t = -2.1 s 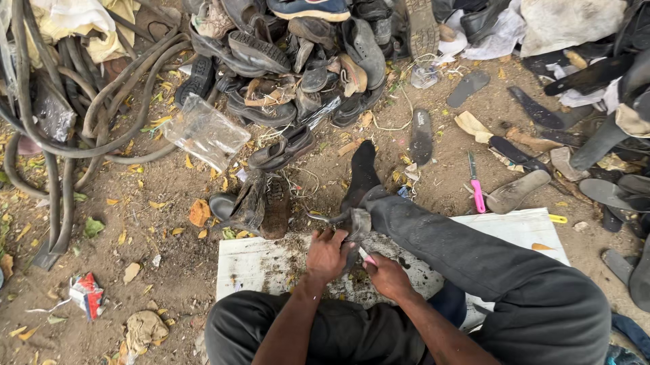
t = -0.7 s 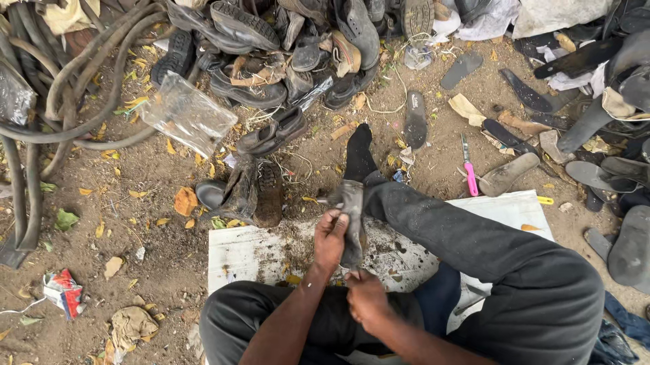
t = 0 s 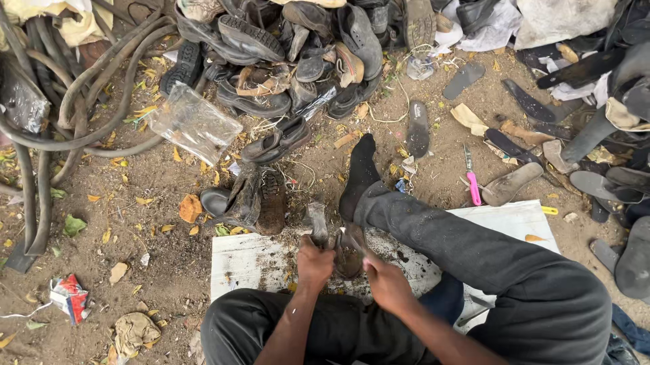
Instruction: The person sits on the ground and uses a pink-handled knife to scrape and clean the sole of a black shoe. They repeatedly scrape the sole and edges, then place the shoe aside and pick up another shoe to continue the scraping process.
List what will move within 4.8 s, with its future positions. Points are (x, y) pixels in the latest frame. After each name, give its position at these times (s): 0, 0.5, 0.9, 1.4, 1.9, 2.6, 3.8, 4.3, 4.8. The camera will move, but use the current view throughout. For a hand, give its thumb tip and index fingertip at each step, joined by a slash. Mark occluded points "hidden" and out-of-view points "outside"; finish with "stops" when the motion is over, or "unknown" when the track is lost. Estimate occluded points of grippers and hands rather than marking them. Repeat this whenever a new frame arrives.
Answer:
pink-handled knife: (364, 257) (354, 270) (357, 279) (381, 266) (380, 272) (388, 277) (357, 258) (353, 259) (379, 236)
dusty grey-black shoe upper: (319, 225) (314, 236) (317, 258) (290, 271) (327, 224) (330, 228) (288, 195) hidden hidden
brown shoe sole: (348, 253) (348, 253) (348, 253) (348, 253) (348, 253) (348, 253) (348, 253) (348, 253) (41, 231)
left hand: (329, 251)/(323, 245) (323, 259)/(308, 251) (318, 275)/(302, 264) (306, 287)/(287, 287) (343, 245)/(317, 223) (343, 244)/(319, 228) (305, 220)/(294, 191) (349, 232)/(319, 220) (113, 293)/(107, 285)
right hand: (369, 274)/(363, 262) (364, 282)/(357, 266) (363, 289)/(351, 271) (402, 291)/(394, 272) (386, 286)/(381, 269) (395, 290)/(386, 263) (370, 277)/(363, 257) (364, 271)/(356, 254) (384, 258)/(381, 235)

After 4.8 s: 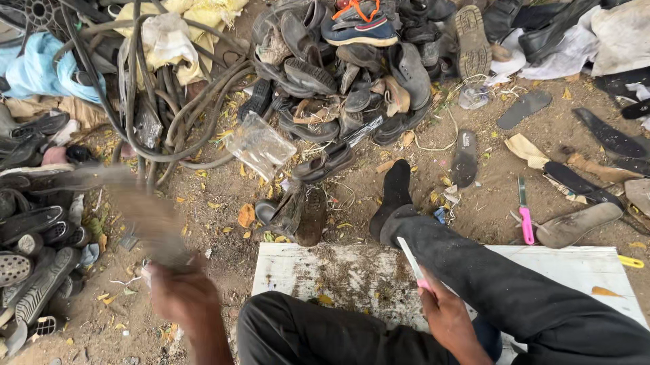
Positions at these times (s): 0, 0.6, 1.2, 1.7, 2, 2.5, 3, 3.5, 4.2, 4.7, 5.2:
pink-handled knife: (415, 270) (394, 268) (395, 278) (375, 270) (377, 286) (372, 283) (368, 276) (372, 287) (368, 296) (377, 320) (397, 307)
brown shoe sole: (147, 218) (62, 176) (62, 176) (62, 176) (62, 176) (62, 176) (62, 176) (62, 176) (62, 176) hidden hidden
worn black shoe upper: (287, 211) (310, 204) (358, 253) (357, 259) (355, 252) (353, 253) (355, 254) (358, 253) (360, 255) (369, 259) (387, 263)
left hand: (186, 273)/(184, 266) (313, 237)/(300, 220) (352, 264)/(352, 251) (354, 271)/(351, 257) (352, 271)/(349, 257) (357, 271)/(352, 261) (354, 269)/(349, 260) (353, 266)/(345, 259) (359, 268)/(344, 262) (372, 273)/(353, 266) (388, 283)/(372, 272)
right hand: (417, 293)/(417, 269) (402, 294)/(403, 271) (403, 300)/(404, 282) (377, 283)/(376, 269) (383, 302)/(382, 285) (380, 297)/(383, 285) (376, 297)/(375, 276) (380, 299)/(380, 279) (370, 305)/(367, 301) (374, 320)/(375, 317) (390, 322)/(390, 323)

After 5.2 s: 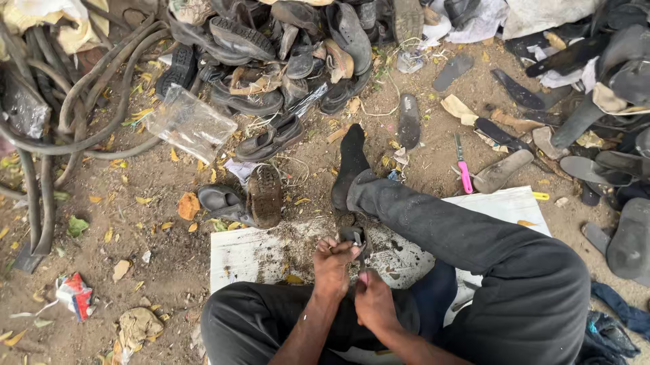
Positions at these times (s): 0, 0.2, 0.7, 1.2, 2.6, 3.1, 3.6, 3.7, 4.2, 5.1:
pink-handled knife: (363, 271) (372, 274) (380, 278) (384, 281) (375, 271) (378, 260) (379, 286) (381, 268) (376, 258) (365, 236)
worn black shoe upper: (349, 231) (351, 231) (356, 228) (355, 227) (346, 225) (365, 226) (370, 241) (373, 234) (376, 233) (345, 236)
left hand: (351, 250)/(334, 244) (356, 256)/(345, 246) (378, 249)/(369, 248) (379, 248)/(377, 247) (363, 261)/(352, 254) (383, 241)/(379, 246) (374, 237)/(368, 240) (376, 235)/(367, 240) (372, 223)/(369, 225) (350, 228)/(349, 229)
right hand: (359, 286)/(359, 287) (369, 286)/(368, 285) (385, 287)/(382, 287) (390, 291)/(390, 288) (379, 281)/(379, 290) (379, 272)/(381, 271) (379, 283)/(383, 278) (377, 281)/(379, 276) (372, 270)/(371, 269) (368, 243)/(370, 251)

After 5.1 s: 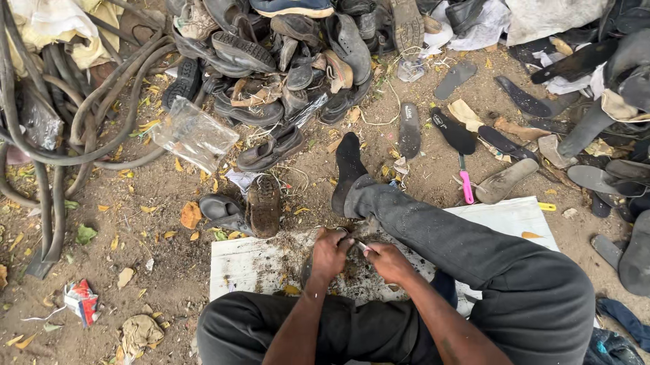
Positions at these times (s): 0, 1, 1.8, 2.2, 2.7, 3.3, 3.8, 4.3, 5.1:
pink-handled knife: (364, 246) (358, 261) (356, 284) (354, 292) (359, 260) (356, 297) (351, 291) (350, 265) hidden
worn black shoe upper: (343, 246) (346, 227) (337, 232) (330, 247) (322, 227) (330, 235) (333, 247) (318, 251) (311, 242)
left hand: (349, 238)/(347, 239) (342, 231)/(341, 235) (337, 230)/(335, 240) (328, 229)/(329, 231) (344, 231)/(331, 232) (331, 229)/(330, 226) (322, 227)/(323, 223) (296, 240)/(288, 244) (319, 236)/(312, 231)
right hand: (367, 254)/(369, 261) (355, 264)/(354, 266) (358, 280)/(359, 282) (357, 296)/(359, 300) (359, 267)/(360, 269) (356, 299)/(357, 299) (347, 298)/(345, 304) (356, 283)/(355, 266) (339, 246)/(326, 222)

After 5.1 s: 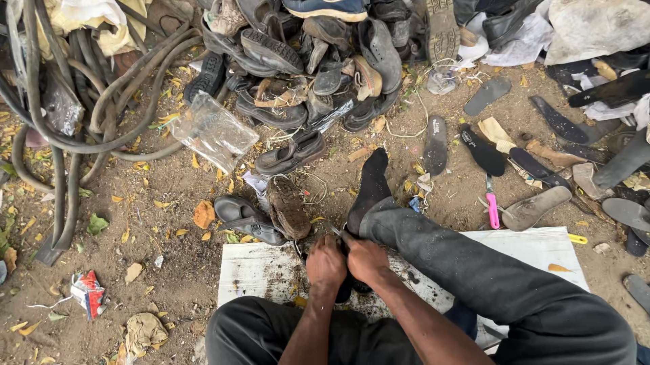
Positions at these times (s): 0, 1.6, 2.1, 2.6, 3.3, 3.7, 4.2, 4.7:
pink-handled knife: hidden (406, 295) (413, 260) (401, 260) (379, 262) (416, 261) (371, 272) (356, 268)
worn black shoe upper: (327, 248) (315, 324) hidden hidden hidden hidden hidden hidden
black shoe sole: (357, 276) (357, 276) (259, 252) (195, 237) hidden hidden hidden hidden
dark grey leather shoe: (246, 218) (246, 218) (246, 218) (246, 218) (227, 213) (337, 259) (333, 246) (331, 239)
left hand: (335, 243)/(329, 238) (287, 301)/(289, 300) (385, 229)/(353, 219) (224, 275)/(223, 250) (236, 223)/(234, 220) (350, 277)/(344, 255) (334, 264)/(332, 258) (333, 255)/(330, 249)
right hand: (355, 256)/(343, 230) (423, 321)/(407, 295) (419, 279)/(419, 271) (408, 285)/(405, 261) (390, 286)/(387, 265) (420, 290)/(421, 264) (383, 292)/(377, 268) (367, 283)/(360, 259)

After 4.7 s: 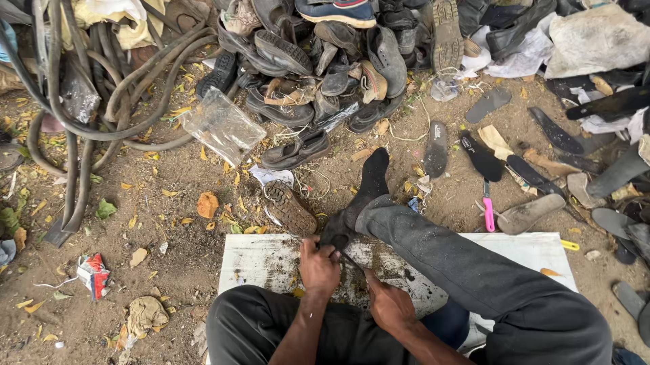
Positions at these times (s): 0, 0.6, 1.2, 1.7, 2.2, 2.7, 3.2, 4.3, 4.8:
pink-handled knife: (357, 267) (346, 273) (358, 299) (368, 307) (374, 300) (391, 303) (397, 293) (385, 257) (378, 272)
dark grey leather shoe: (334, 236) (340, 241) (347, 247) (355, 240) (359, 244) (373, 248) (390, 252) (370, 241) (361, 244)
left hand: (336, 254)/(332, 248) (339, 256)/(333, 254) (351, 257)/(350, 254) (362, 254)/(360, 250) (367, 290)/(366, 288) (389, 269)/(389, 269) (390, 261)/(392, 259) (373, 244)/(368, 239) (364, 244)/(364, 243)
right hand: (368, 282)/(362, 259) (352, 282)/(350, 279) (360, 308)/(358, 302) (371, 321)/(369, 313) (374, 306)/(370, 309) (393, 312)/(394, 310) (399, 308)/(400, 305) (383, 259)/(387, 262) (378, 278)/(381, 278)

